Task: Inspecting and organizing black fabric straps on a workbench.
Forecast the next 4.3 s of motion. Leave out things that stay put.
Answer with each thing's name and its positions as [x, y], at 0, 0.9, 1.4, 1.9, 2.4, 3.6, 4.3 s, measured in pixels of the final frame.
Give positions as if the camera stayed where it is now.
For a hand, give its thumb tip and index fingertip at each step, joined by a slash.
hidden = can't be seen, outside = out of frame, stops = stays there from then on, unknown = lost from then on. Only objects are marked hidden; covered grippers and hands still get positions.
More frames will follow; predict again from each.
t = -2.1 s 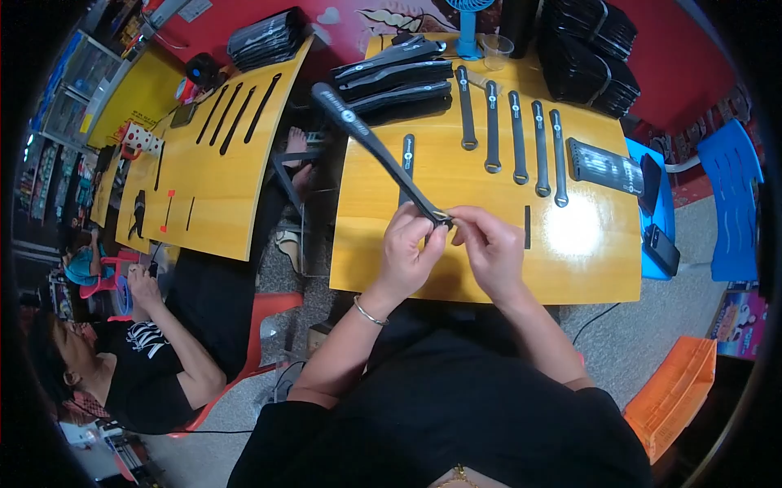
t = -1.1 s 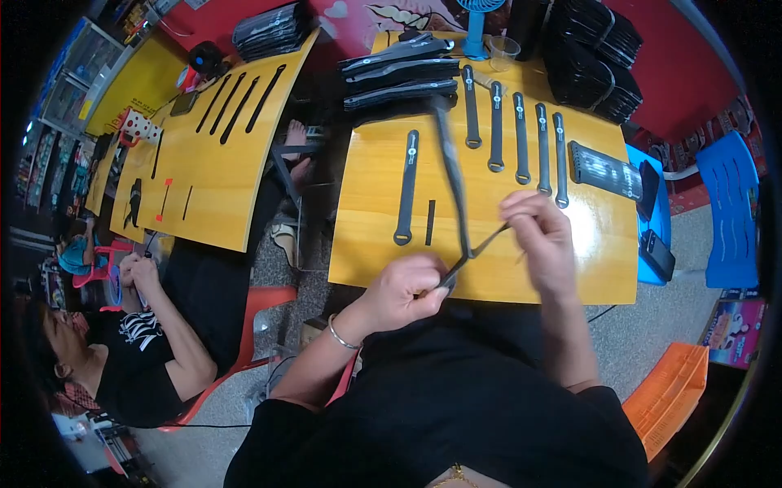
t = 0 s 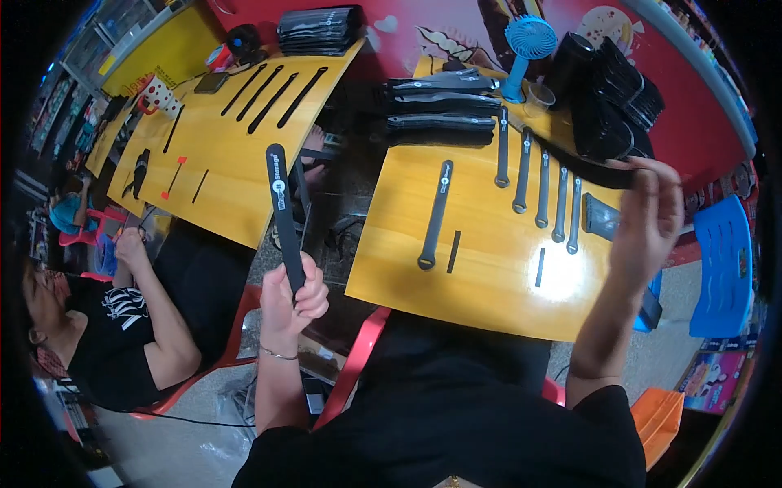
black strap with white logo: [286, 227] [287, 225] [359, 225] [403, 213] [405, 214] [397, 226] [393, 211]
black strap with white logo: [579, 166] [396, 212] [400, 205] stops
wooden toothpick: hidden [385, 244] [431, 257] [496, 274] [488, 270] hidden hidden
left hand: [288, 255]/[310, 272] [292, 244]/[314, 247] [365, 235]/[392, 218] [476, 254]/[471, 217] [479, 259]/[472, 219] [481, 248]/[473, 224] [478, 244]/[476, 231]
right hand: [645, 172]/[639, 156] [394, 251]/[398, 240] [466, 255]/[452, 239] [504, 282]/[511, 246] [501, 286]/[503, 255] [496, 270]/[491, 246] [489, 257]/[487, 236]

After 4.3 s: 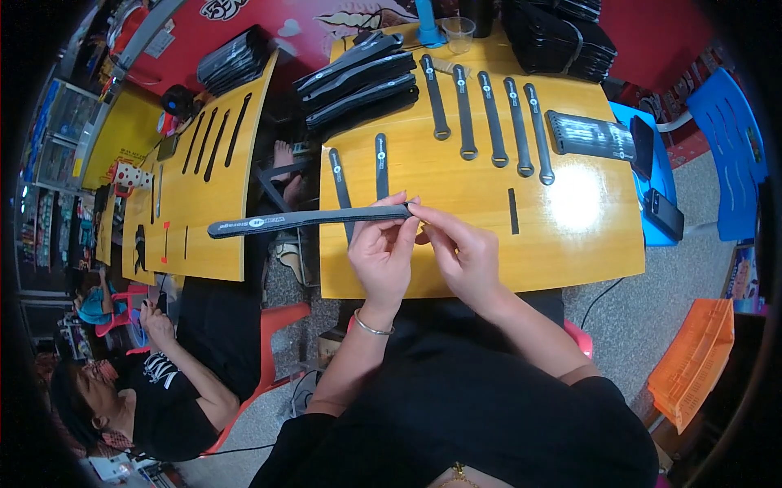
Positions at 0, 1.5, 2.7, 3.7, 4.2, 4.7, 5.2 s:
black strap with white logo: [314, 217] [364, 184] [396, 228] [423, 206] [407, 188] [403, 204] [358, 219]
black strap with white logo: hidden hidden [465, 311] [680, 203] [600, 221] [594, 211] [594, 211]
wooden toothpick: hidden hidden [482, 292] [564, 247] [584, 234] [539, 241] [465, 252]
left hand: [417, 216]/[410, 204] [443, 247]/[437, 252] [464, 273]/[458, 214] [413, 241]/[452, 258] [405, 214]/[444, 216] [418, 221]/[443, 209] [418, 228]/[418, 210]
right hand: [434, 227]/[420, 206] [460, 239]/[458, 237] [467, 288]/[464, 276] [703, 232]/[708, 221] [578, 239]/[592, 224] [546, 236]/[535, 210] [491, 260]/[470, 228]

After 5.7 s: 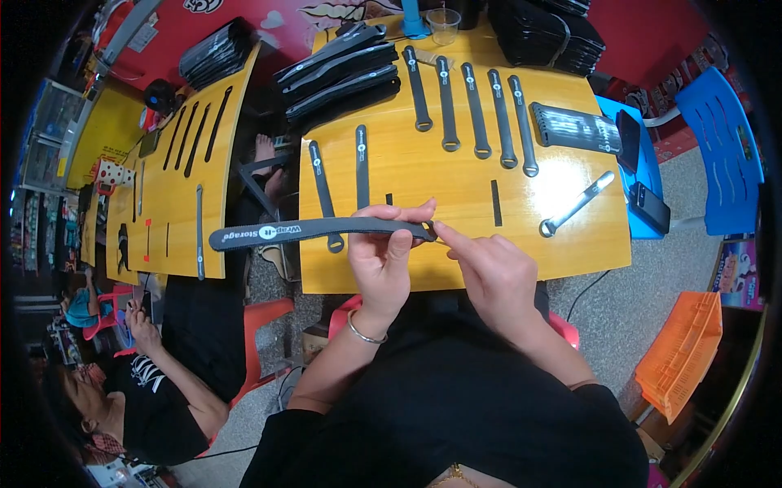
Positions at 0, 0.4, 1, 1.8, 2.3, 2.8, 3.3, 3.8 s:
black strap with white logo: [328, 226] [336, 245] [343, 264] [359, 308] [355, 296] [348, 292] [387, 149] [420, 135]
left hand: [407, 229]/[397, 207] [433, 227]/[412, 208] [431, 228]/[427, 218] [426, 245]/[427, 238] [433, 251]/[431, 245] [430, 246]/[424, 238] [436, 231]/[421, 233] [432, 229]/[425, 217]
right hand: [466, 251]/[446, 220] [459, 244]/[444, 210] [457, 239]/[446, 214] [455, 246]/[453, 239] [447, 251]/[443, 227] [443, 250]/[439, 236] [446, 237]/[443, 230] [444, 230]/[443, 224]

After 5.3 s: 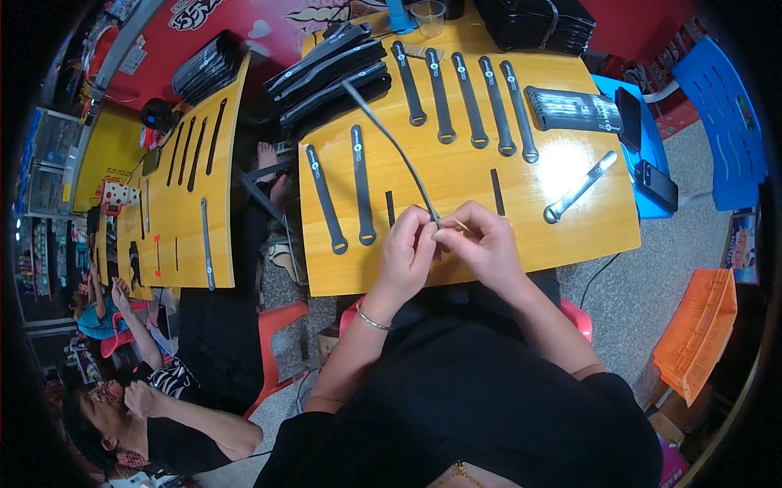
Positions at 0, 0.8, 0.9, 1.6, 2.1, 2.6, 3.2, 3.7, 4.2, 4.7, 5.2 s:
black strap with white logo: [398, 149] [393, 199] [415, 193] [407, 177] [453, 209] [428, 198] [474, 294] [388, 209] [479, 284] [434, 185] [435, 182]
black strap with white logo: hidden hidden hidden hidden [506, 208] [586, 214] [643, 220] [633, 208] [598, 217] stops
left hand: [434, 221]/[432, 227] [438, 249]/[433, 253] [424, 254]/[420, 263] [433, 236]/[436, 241] [465, 258]/[460, 259] [464, 274]/[473, 254] [412, 317]/[397, 323] [359, 250]/[383, 239] [440, 284]/[448, 278] [391, 196]/[394, 190] [389, 189]/[385, 182]
right hand: [445, 229]/[448, 226] [481, 219]/[479, 218] [504, 205]/[501, 200] [538, 178]/[539, 144] [503, 189]/[489, 183] [465, 270]/[459, 251] [733, 191]/[720, 167] [629, 226]/[634, 214] [502, 273]/[500, 233] [503, 173]/[493, 173] [501, 171]/[504, 168]

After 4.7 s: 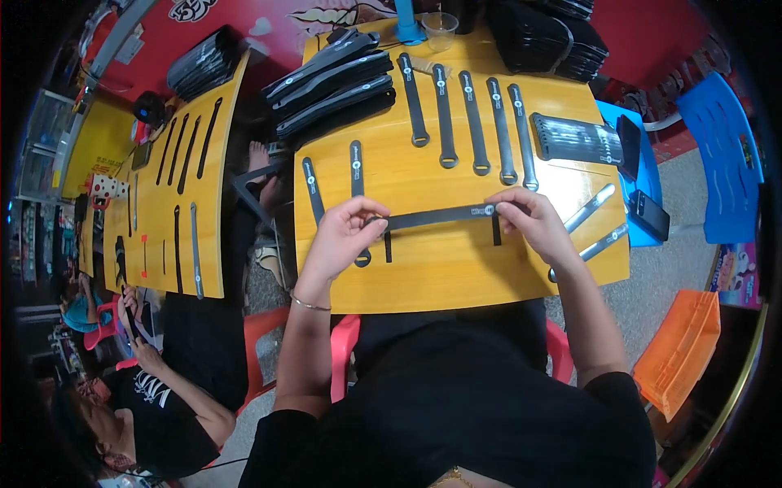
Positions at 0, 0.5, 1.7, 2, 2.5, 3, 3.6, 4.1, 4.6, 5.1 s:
black strap with white logo: [358, 185] [358, 185] [358, 185] [358, 185] [358, 185] [353, 175] [436, 242] [436, 219] stops
left hand: [389, 221]/[392, 215] [386, 210]/[382, 202] [388, 210]/[384, 200] [411, 229]/[406, 205] [370, 217]/[352, 190] [356, 206]/[349, 193] [389, 244]/[395, 235] [371, 220]/[372, 211] [377, 213]/[373, 210] [377, 214]/[373, 213]
right hand: [502, 204]/[492, 202] [499, 198]/[502, 196] [500, 198]/[510, 196] [469, 229]/[472, 193] [482, 233]/[490, 192] [441, 236]/[433, 205] [495, 237]/[491, 230] [509, 210]/[507, 207] [510, 205]/[514, 199] [510, 203]/[519, 200]

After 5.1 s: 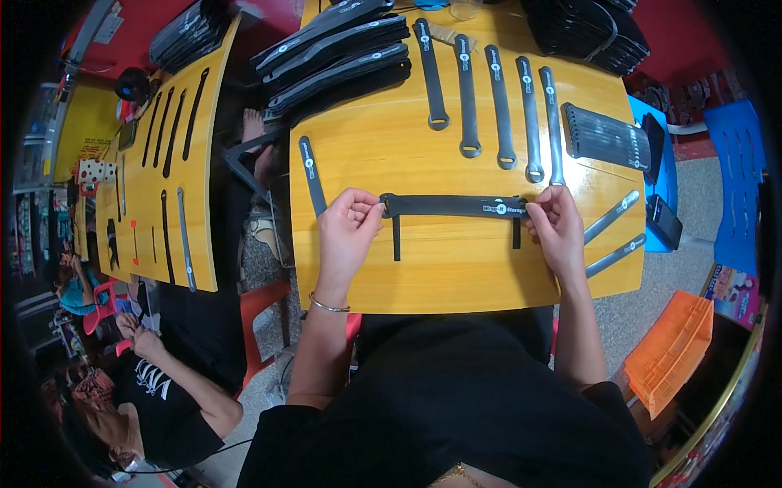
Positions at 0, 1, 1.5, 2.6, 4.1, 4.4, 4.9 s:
left hand: [384, 203]/[380, 202] [384, 204]/[380, 204] [383, 204]/[379, 205] [381, 206]/[377, 207] [383, 209]/[381, 200] [423, 231]/[423, 199] [396, 229]/[371, 189]
right hand: [533, 201]/[543, 199] [531, 201]/[543, 199] [528, 203]/[543, 201] [527, 205]/[542, 201] [528, 203]/[539, 200] [475, 241]/[487, 202] [508, 242]/[528, 197]

